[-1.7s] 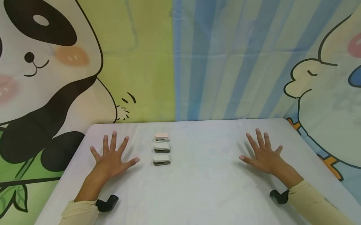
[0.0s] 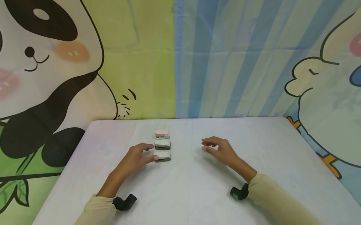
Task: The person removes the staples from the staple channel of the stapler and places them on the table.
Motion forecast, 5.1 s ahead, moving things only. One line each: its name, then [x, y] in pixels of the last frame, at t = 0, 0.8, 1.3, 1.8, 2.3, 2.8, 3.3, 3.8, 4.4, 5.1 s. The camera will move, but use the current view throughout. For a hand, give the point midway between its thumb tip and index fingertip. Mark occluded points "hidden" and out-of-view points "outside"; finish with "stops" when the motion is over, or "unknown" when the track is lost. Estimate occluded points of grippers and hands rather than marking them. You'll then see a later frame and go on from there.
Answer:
white and gray mini stapler: [162, 157] [164, 157] [170, 159] [181, 171] [186, 181] [186, 188] [187, 190] [187, 190] [185, 190] [188, 187]
left hand: [154, 153] [162, 159] [169, 161] [180, 175] [185, 186] [185, 193] [184, 196] stops
right hand: [201, 145] [174, 156] [173, 159] [184, 173] [189, 184] [190, 190] [191, 192] [183, 194] [180, 194] [185, 189]

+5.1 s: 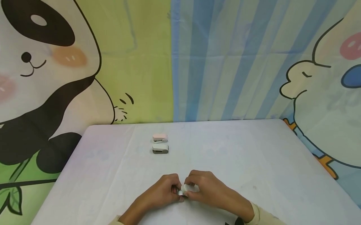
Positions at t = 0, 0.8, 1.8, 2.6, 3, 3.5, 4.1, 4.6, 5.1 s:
right hand: [183, 192] [194, 189] [196, 186] [184, 195] [185, 194] [184, 194] [182, 193] stops

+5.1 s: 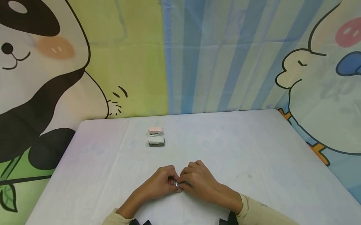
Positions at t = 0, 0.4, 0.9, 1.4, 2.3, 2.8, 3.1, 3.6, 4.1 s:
white and gray mini stapler: [178, 184] [177, 184] [179, 184] [184, 184] [187, 183] stops
small silver strip of staples: hidden hidden hidden [181, 174] [190, 141] [183, 130] [181, 131] stops
right hand: [177, 186] [176, 186] [179, 185] [180, 175] [189, 142] [183, 130] [180, 130] stops

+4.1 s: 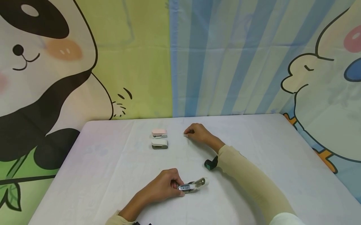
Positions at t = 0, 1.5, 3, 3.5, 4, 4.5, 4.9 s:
white and gray mini stapler: [190, 187] [190, 187] [191, 185] [196, 172] [206, 149] [209, 136] [212, 133]
left hand: [183, 192] [183, 192] [183, 191] [188, 177] [197, 152] [203, 138] [205, 133]
right hand: [184, 135] [194, 149] [205, 180] [210, 167] [218, 145] [224, 133] [224, 127]

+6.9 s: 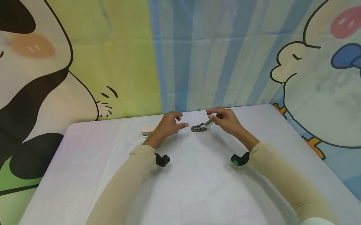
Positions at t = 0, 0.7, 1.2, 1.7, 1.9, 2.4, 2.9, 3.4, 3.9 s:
white and gray mini stapler: [150, 143] [150, 143] [150, 143] [150, 142] [150, 142] [151, 143] [157, 149] [165, 155] [172, 167]
left hand: [185, 120] [158, 130] [145, 140] [143, 144] [143, 143] [145, 145] [151, 150] [160, 158] [167, 171]
right hand: [207, 114] [183, 125] [166, 134] [157, 140] [154, 141] [154, 142] [160, 148] [169, 156] [176, 168]

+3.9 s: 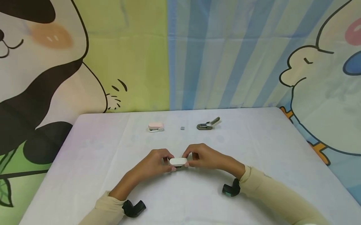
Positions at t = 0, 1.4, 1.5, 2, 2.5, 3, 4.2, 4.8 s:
white and gray mini stapler: [178, 162] [178, 166] [178, 166] [177, 165] [178, 165] [179, 165] [183, 167] [184, 167]
right hand: [182, 164] [171, 169] [169, 171] [169, 171] [169, 170] [171, 169] [191, 164] [196, 165]

